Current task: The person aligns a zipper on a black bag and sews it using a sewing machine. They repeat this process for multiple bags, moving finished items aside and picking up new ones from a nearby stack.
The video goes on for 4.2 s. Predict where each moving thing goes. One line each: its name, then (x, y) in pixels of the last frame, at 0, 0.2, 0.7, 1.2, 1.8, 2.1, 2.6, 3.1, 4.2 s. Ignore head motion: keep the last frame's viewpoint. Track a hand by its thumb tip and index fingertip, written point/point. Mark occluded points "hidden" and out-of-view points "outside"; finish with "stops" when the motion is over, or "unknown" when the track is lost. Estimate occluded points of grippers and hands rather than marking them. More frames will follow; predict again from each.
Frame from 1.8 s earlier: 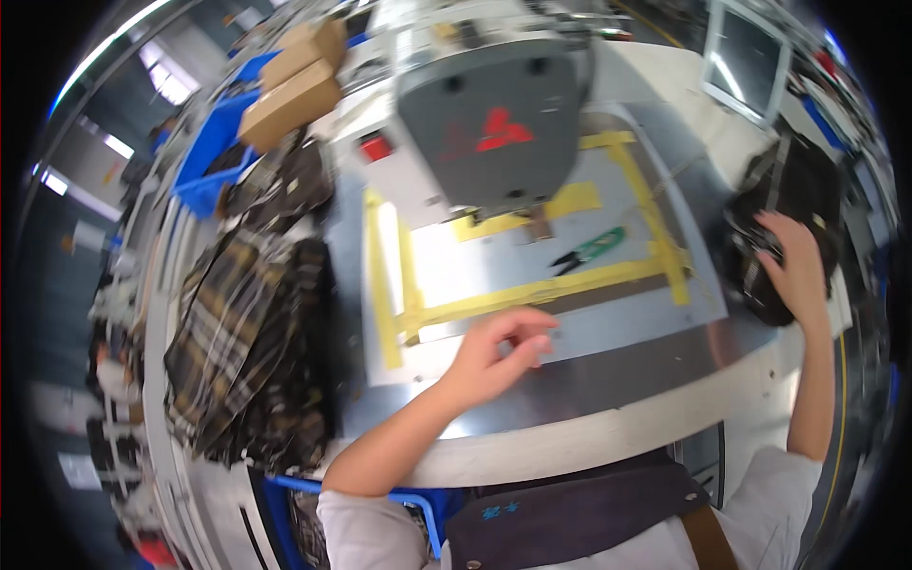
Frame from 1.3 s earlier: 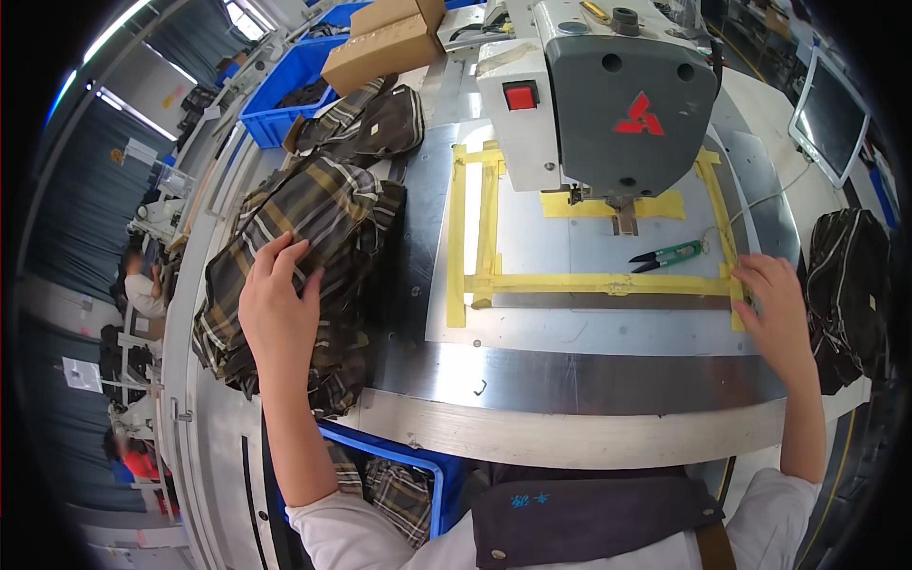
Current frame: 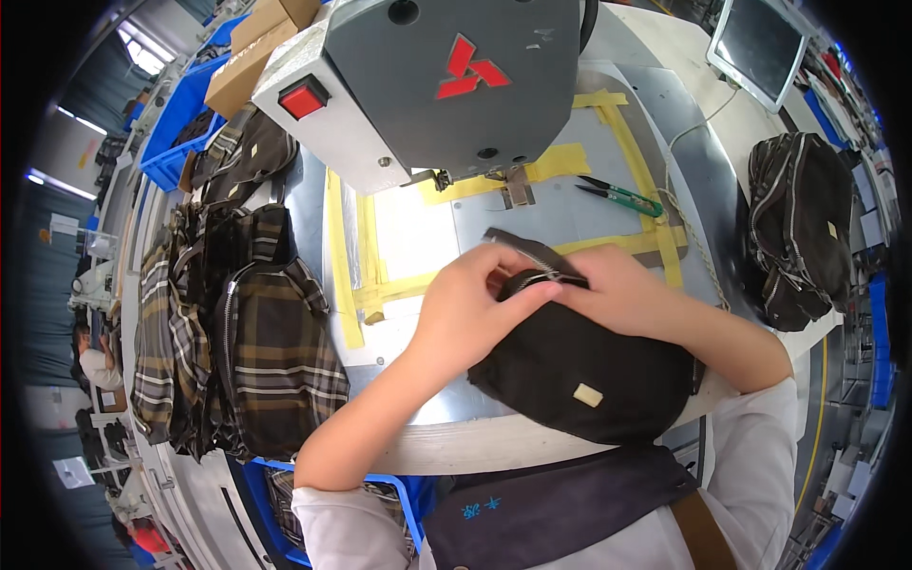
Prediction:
black zippered bag panel with plaid lining: (584, 356) (569, 356) (571, 351) (540, 345) (509, 348) (515, 346) (519, 348) stops
left hand: (541, 290)/(512, 265) (528, 279)/(519, 260) (547, 260)/(528, 239) (525, 231)/(515, 217) (512, 258)/(507, 250) (505, 271)/(506, 258) (511, 277)/(514, 263) (509, 277)/(517, 267) (514, 275)/(511, 264)
right hand: (551, 289)/(559, 283) (534, 290)/(546, 288) (564, 245)/(553, 236) (556, 225)/(565, 226) (537, 244)/(535, 237) (538, 264)/(529, 257) (536, 279)/(536, 268) (533, 275)/(536, 264) (527, 263)/(532, 253)

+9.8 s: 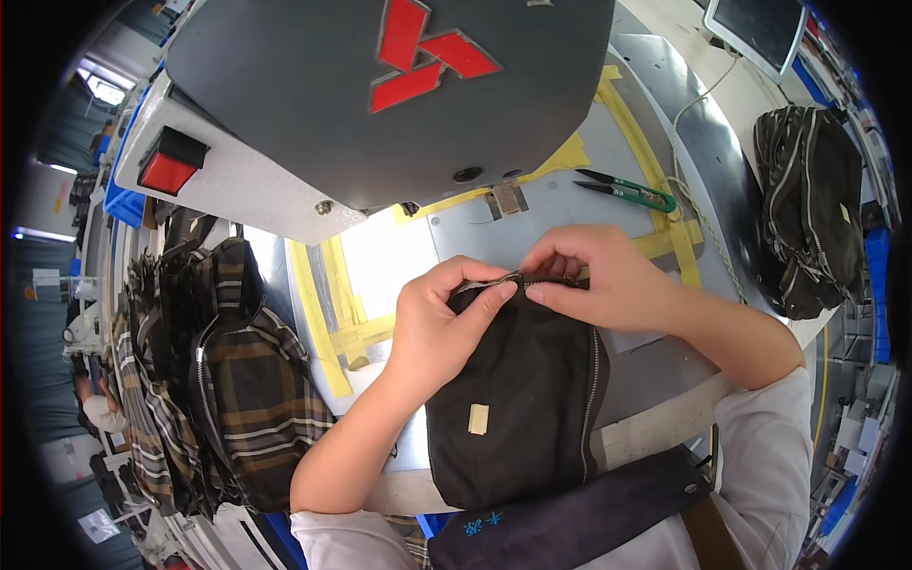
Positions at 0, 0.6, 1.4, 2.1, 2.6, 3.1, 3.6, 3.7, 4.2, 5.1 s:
black zippered bag panel with plaid lining: (516, 393) (518, 395) (512, 391) (536, 370) (528, 349) (527, 338) stops
left hand: (505, 288)/(498, 280) (506, 289)/(499, 281) (496, 275)/(490, 270) (496, 246)/(480, 239) (488, 219)/(477, 215) (487, 201)/(475, 182) (484, 196)/(468, 185) (485, 194)/(467, 185) (488, 242)/(478, 209) (495, 267)/(495, 220)
right hand: (533, 288)/(539, 280) (525, 285)/(530, 275) (532, 285)/(541, 271) (532, 237)/(538, 229) (528, 207)/(528, 196) (526, 205)/(510, 199) (535, 221)/(506, 201) (533, 225)/(505, 203) (531, 234)/(507, 208) (531, 196)/(534, 187)

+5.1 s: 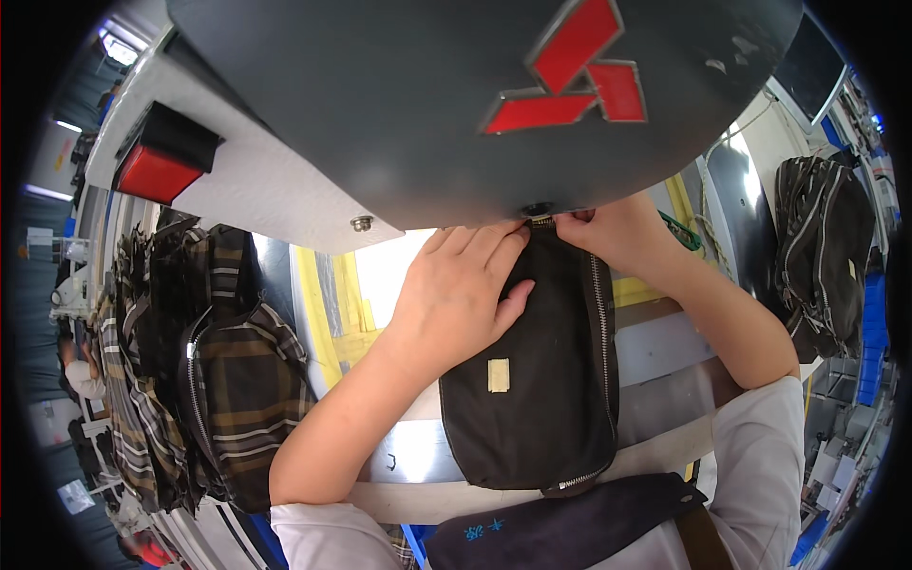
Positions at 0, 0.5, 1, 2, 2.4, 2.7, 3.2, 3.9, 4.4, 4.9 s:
left hand: (515, 284)/(523, 237) (517, 286)/(523, 233) (514, 291)/(524, 234) (510, 294)/(520, 231) (509, 292)/(516, 232) (508, 291)/(515, 231) (504, 289)/(512, 230) (501, 272)/(506, 219) (509, 284)/(513, 230) (508, 281)/(510, 227)
right hand: (559, 214)/(563, 205) (561, 223)/(552, 218) (563, 240)/(545, 216) (570, 254)/(546, 220) (570, 254)/(546, 220) (571, 253)/(546, 220) (568, 249)/(545, 219) (564, 230)/(544, 206) (573, 250)/(547, 216) (573, 248)/(547, 213)

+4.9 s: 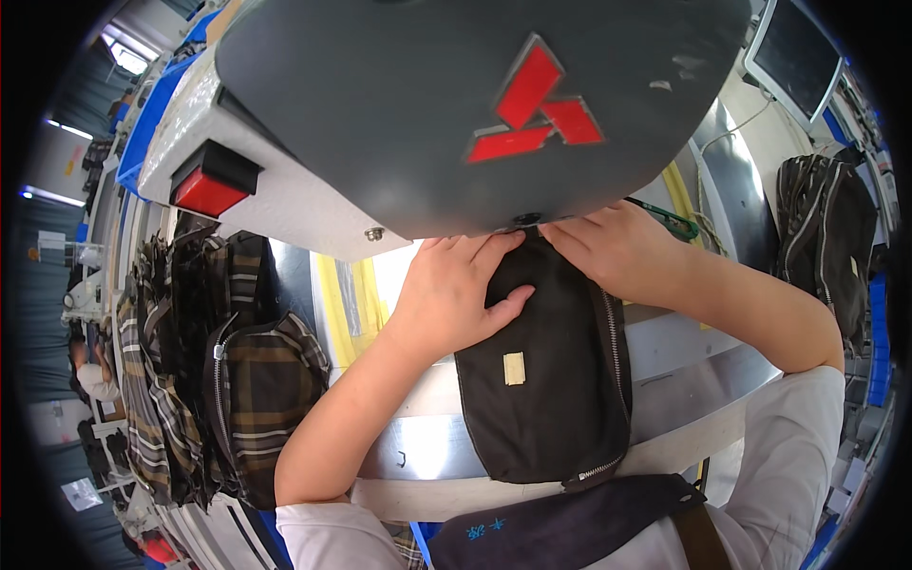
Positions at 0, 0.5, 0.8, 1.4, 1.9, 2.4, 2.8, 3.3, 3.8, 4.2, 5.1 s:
black zippered bag panel with plaid lining: (546, 358) (545, 353) (542, 349) (531, 356) (506, 413) (507, 437) (504, 438) (508, 434) (515, 449) (515, 446) (547, 374)
green thread snips: (664, 218) (664, 218) (664, 218) (664, 218) (664, 218) (634, 231) (591, 269) (598, 232) (626, 212) stops
left hand: (516, 287)/(517, 236) (514, 282)/(515, 232) (511, 273)/(510, 230) (501, 280)/(502, 240) (524, 305)/(515, 279) (535, 351)/(536, 325) (533, 353)/(539, 326) (535, 339)/(527, 322) (524, 380)/(529, 386) (522, 373)/(525, 381) (492, 374)/(472, 327)
right hand: (578, 255)/(552, 222) (578, 249)/(553, 218) (574, 240)/(551, 214) (565, 242)/(548, 215) (572, 334)/(569, 323) (636, 239)/(632, 214) (587, 277)/(598, 260) (585, 241)/(597, 219) (575, 367)/(578, 357) (568, 363)/(568, 331) (596, 280)/(591, 261)

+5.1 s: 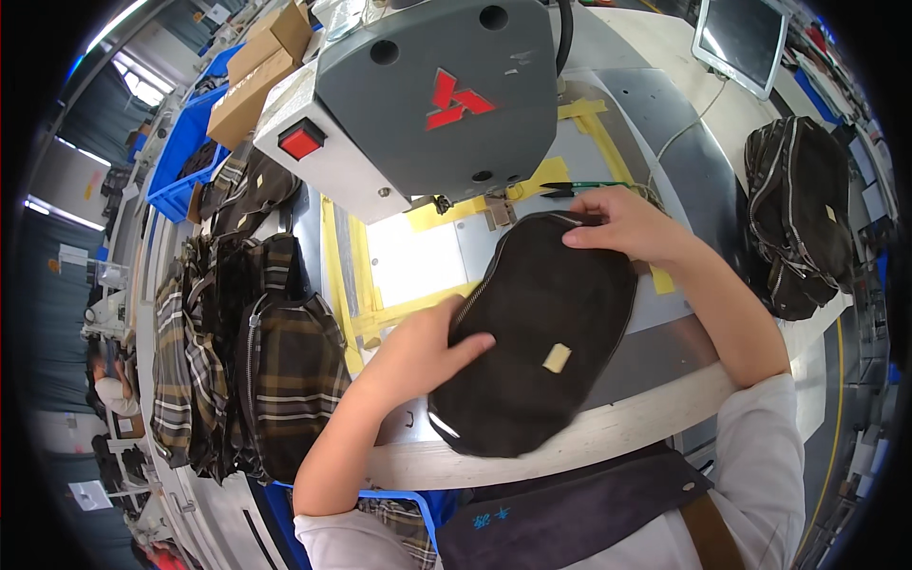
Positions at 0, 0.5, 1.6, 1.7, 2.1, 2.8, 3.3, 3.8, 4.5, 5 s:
black zippered bag panel with plaid lining: (534, 335) (550, 354) (544, 361) (543, 361) (543, 360) (543, 355) (546, 353) (543, 358) (539, 368) (533, 364)
left hand: (486, 336)/(469, 301) (507, 269)/(494, 263) (501, 274)/(498, 265) (503, 275)/(498, 266) (501, 275)/(495, 272) (503, 283)/(497, 266) (499, 281)/(498, 264) (502, 297)/(509, 285) (506, 297)/(498, 288) (502, 296)/(491, 294)
right hand: (565, 246)/(564, 236) (533, 254)/(522, 229) (521, 265)/(517, 258) (522, 267)/(516, 258) (524, 276)/(517, 265) (534, 278)/(531, 269) (528, 276)/(530, 275) (527, 274)/(531, 265) (529, 292)/(533, 287) (534, 297)/(530, 287)

